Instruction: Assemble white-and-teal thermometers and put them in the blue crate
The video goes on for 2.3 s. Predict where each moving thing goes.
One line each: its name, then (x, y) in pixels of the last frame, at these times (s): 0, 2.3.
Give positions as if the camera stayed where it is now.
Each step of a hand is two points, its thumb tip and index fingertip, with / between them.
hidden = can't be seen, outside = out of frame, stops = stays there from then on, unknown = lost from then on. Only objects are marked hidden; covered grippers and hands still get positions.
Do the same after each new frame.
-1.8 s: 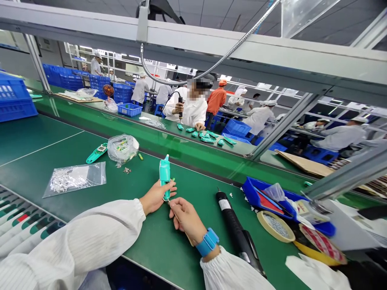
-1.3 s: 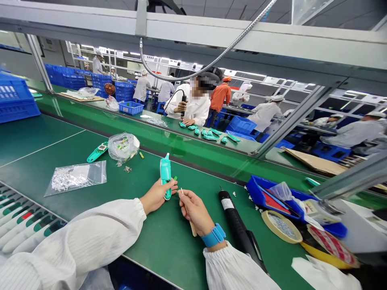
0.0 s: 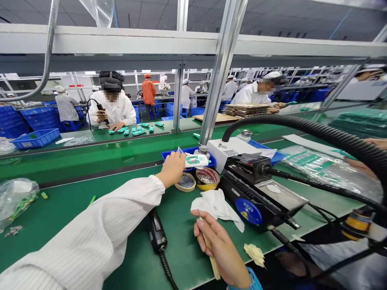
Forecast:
white-and-teal thermometer: (193, 160) (180, 145)

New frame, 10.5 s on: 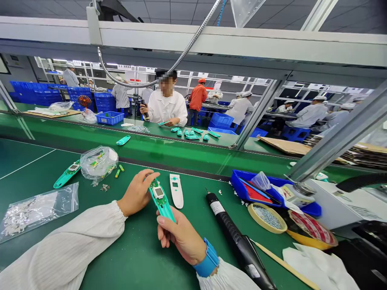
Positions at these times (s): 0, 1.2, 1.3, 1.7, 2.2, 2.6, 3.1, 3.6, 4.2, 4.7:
teal thermometer body with circuit board: (161, 201) (160, 213) (160, 215) (168, 228) (172, 253) (174, 256) (169, 254) (170, 256) stops
wooden-handled pick tool: (281, 263) (281, 263) (281, 263) (281, 263) (275, 263) (299, 266) (258, 274) (244, 272) outside outside
left hand: (152, 187)/(158, 174) (163, 217)/(167, 211) (164, 218)/(168, 213) (175, 246)/(172, 224) (171, 269)/(182, 243) (184, 278)/(188, 241) (188, 253)/(186, 248) (188, 249)/(183, 252) stops
right hand: (159, 212)/(156, 215) (175, 207)/(178, 224) (176, 207)/(180, 224) (204, 230)/(206, 248) (278, 268)/(281, 269) (292, 265)/(299, 265) (241, 259)/(235, 250) (225, 262)/(224, 258) (219, 263)/(212, 275) (208, 260)/(204, 265)

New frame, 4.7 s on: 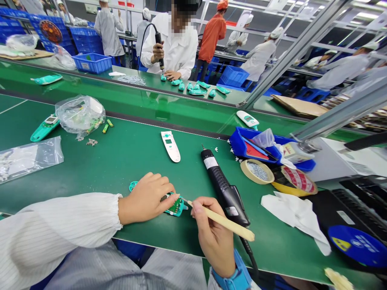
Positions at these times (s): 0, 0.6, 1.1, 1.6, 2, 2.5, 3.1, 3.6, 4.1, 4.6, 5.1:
wooden-handled pick tool: (221, 220) (221, 218) (220, 216) (218, 211) (231, 221) (219, 216) (218, 210) (227, 214) (208, 206) (207, 204) (201, 202)
right hand: (197, 204)/(192, 207) (194, 204)/(190, 204) (191, 203)/(188, 204) (189, 198)/(188, 204) (198, 201)/(193, 206) (192, 201)/(188, 205) (190, 196)/(188, 203) (202, 198)/(194, 203) (184, 194)/(180, 200) (183, 192)/(180, 198) (179, 190)/(179, 197)

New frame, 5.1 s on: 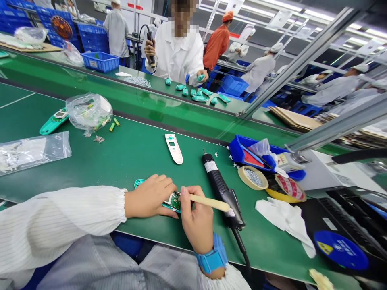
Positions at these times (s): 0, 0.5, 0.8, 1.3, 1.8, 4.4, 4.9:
teal thermometer body with circuit board: (166, 199) (166, 199) (166, 199) (166, 198) (165, 199) (161, 154) (157, 149)
wooden-handled pick tool: (206, 201) (221, 227) (217, 225) (211, 222) (207, 220) hidden hidden
left hand: (180, 218)/(172, 195) (177, 219)/(176, 195) (178, 219)/(175, 196) (178, 217)/(175, 195) (178, 217)/(175, 196) (169, 164)/(160, 152) (165, 158)/(157, 152)
right hand: (184, 189)/(183, 197) (198, 212)/(190, 221) (193, 210)/(187, 219) (186, 207)/(180, 215) (183, 206)/(178, 214) unknown

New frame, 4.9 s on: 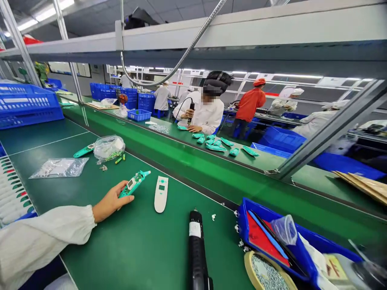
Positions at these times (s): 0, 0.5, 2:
teal thermometer body with circuit board: (132, 185) (139, 176) (134, 189)
white thermometer front cover: (161, 194) (161, 194) (138, 239)
left hand: (135, 195)/(134, 189) (142, 185)/(138, 185) (137, 208)/(138, 199)

